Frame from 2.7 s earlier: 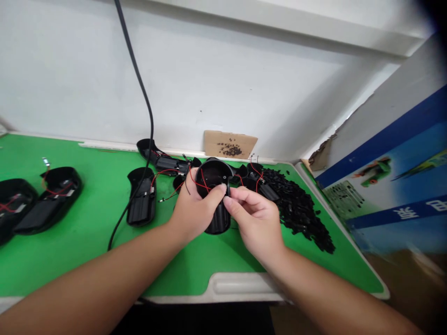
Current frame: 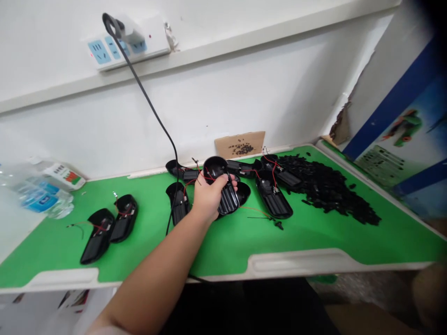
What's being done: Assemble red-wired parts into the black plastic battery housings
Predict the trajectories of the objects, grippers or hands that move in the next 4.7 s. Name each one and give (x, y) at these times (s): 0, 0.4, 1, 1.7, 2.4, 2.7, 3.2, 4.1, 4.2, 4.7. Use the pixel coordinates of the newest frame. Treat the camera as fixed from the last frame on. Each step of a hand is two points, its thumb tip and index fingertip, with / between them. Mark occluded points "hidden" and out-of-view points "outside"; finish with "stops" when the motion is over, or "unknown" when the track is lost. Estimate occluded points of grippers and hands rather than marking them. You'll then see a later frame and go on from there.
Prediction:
black plastic battery housing with red wires: (222, 185) (215, 185) (217, 186) (223, 186) (229, 188) (232, 192) (228, 188) (234, 189) (235, 189) (237, 194)
left hand: (231, 173)/(224, 172) (224, 172)/(226, 174) (225, 171)/(219, 172) (230, 173)/(222, 169) (236, 178)/(230, 173) (239, 181)/(234, 177) (236, 176)/(230, 172) (236, 181)/(232, 167) (238, 182)/(233, 168) (240, 185)/(236, 172)

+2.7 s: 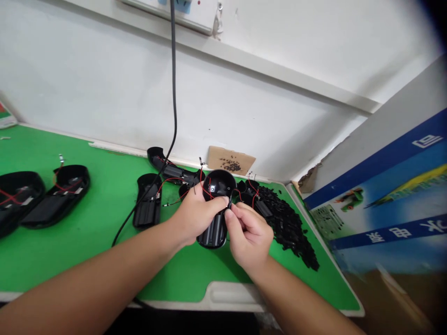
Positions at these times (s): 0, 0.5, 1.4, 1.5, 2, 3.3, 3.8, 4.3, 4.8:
left hand: (229, 199)/(223, 193) (228, 193)/(221, 185) (225, 198)/(225, 182) (226, 199)/(225, 183) (228, 203)/(227, 188) (230, 201)/(224, 197) (233, 202)/(228, 197) (237, 218)/(234, 193) (236, 213)/(235, 199)
right hand: (229, 213)/(226, 223) (227, 208)/(226, 216) (227, 211)/(232, 225) (228, 212)/(231, 227) (229, 215)/(231, 230) (235, 204)/(230, 224) (233, 205)/(230, 210) (237, 225)/(231, 183) (237, 223)/(240, 178)

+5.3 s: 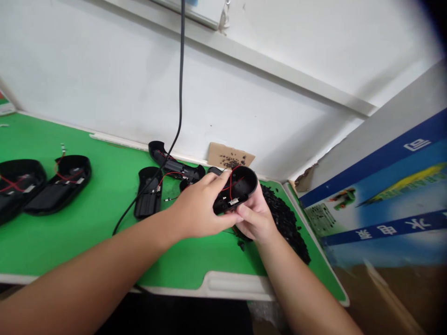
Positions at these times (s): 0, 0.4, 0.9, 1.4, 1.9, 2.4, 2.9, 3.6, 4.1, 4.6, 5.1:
black plastic battery housing with red wires: (230, 193) (233, 193) (237, 196) (241, 198) (235, 196) (232, 193) (230, 195) (234, 198) (238, 200) (241, 200) (238, 198)
left hand: (238, 217)/(231, 173) (231, 213)/(232, 172) (229, 214)/(238, 176) (233, 216)/(241, 179) (233, 214)/(236, 180) (232, 211)/(234, 180) (232, 215)/(237, 195) (231, 216)/(235, 186) (231, 217)/(233, 195) (234, 221)/(240, 197) (232, 217)/(234, 193)
right hand: (238, 208)/(243, 172) (237, 213)/(241, 173) (235, 218)/(241, 176) (239, 220)/(248, 179) (239, 213)/(241, 177) (237, 206)/(239, 176) (233, 209)/(235, 185) (235, 212)/(241, 180) (238, 218)/(246, 182) (242, 218)/(249, 181) (245, 215)/(246, 179)

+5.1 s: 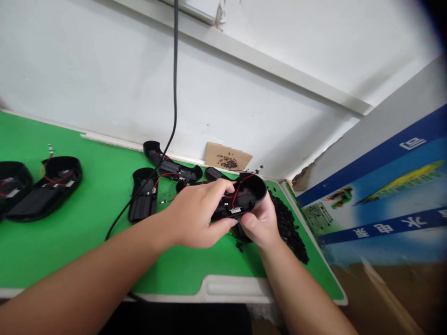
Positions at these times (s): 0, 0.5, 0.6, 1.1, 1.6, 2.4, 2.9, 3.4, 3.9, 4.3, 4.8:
black plastic battery housing with red wires: (236, 199) (238, 199) (239, 201) (242, 203) (242, 206) (226, 189) (218, 199) (218, 202) (224, 201) (225, 207) (225, 213)
left hand: (230, 219)/(232, 194) (232, 221)/(238, 181) (233, 224)/(239, 184) (235, 226)/(242, 187) (234, 227)/(243, 188) (232, 202)/(228, 172) (225, 185)/(223, 181) (226, 193)/(224, 191) (226, 206)/(230, 189) (230, 218)/(237, 194) (235, 218)/(236, 202)
right hand: (244, 217)/(244, 179) (240, 222)/(251, 180) (241, 222)/(252, 182) (244, 223)/(255, 185) (244, 225)/(258, 186) (236, 197)/(226, 194) (229, 203)/(221, 200) (231, 204)/(225, 204) (235, 206)/(233, 216) (237, 209)/(239, 222) (239, 211)/(245, 229)

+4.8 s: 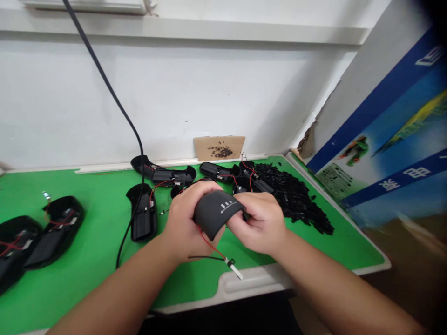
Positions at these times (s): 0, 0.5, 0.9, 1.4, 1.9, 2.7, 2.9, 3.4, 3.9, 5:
black plastic battery housing with red wires: (215, 214) (211, 203) (204, 203) (206, 204) (202, 203) (195, 202) (193, 205) (196, 205) (197, 206) (205, 217)
left hand: (227, 216)/(223, 200) (216, 203)/(218, 190) (212, 193)/(209, 186) (215, 191)/(209, 186) (215, 198)/(205, 184) (208, 199)/(198, 190) (205, 197)/(198, 185) (209, 193)/(205, 188) (195, 180)/(207, 176) (213, 184)/(217, 196)
right hand: (230, 208)/(241, 225) (226, 205)/(237, 221) (221, 206)/(217, 205) (226, 204)/(223, 209) (220, 211)/(219, 210) (214, 220)/(211, 209) (216, 215)/(211, 204) (214, 212)/(205, 190) (216, 210)/(202, 193) (220, 214)/(219, 227)

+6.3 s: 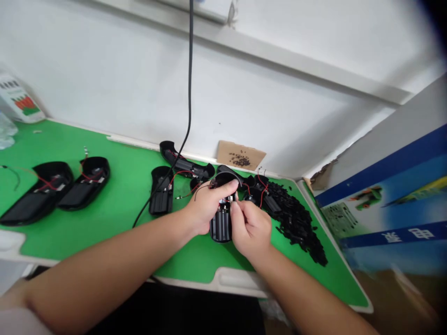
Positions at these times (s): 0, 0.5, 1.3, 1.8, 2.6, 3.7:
black plastic battery housing with red wires: (223, 205) (222, 197) (224, 202) (223, 202) (221, 199) (218, 189)
left hand: (239, 180)/(236, 191) (229, 169)/(229, 174) (224, 168)/(242, 185) (226, 170)/(238, 183) (227, 174)/(239, 185) (230, 168)/(226, 168)
right hand: (235, 206)/(232, 216) (232, 205)/(226, 196) (233, 206)/(234, 185) (231, 205)/(230, 189) stops

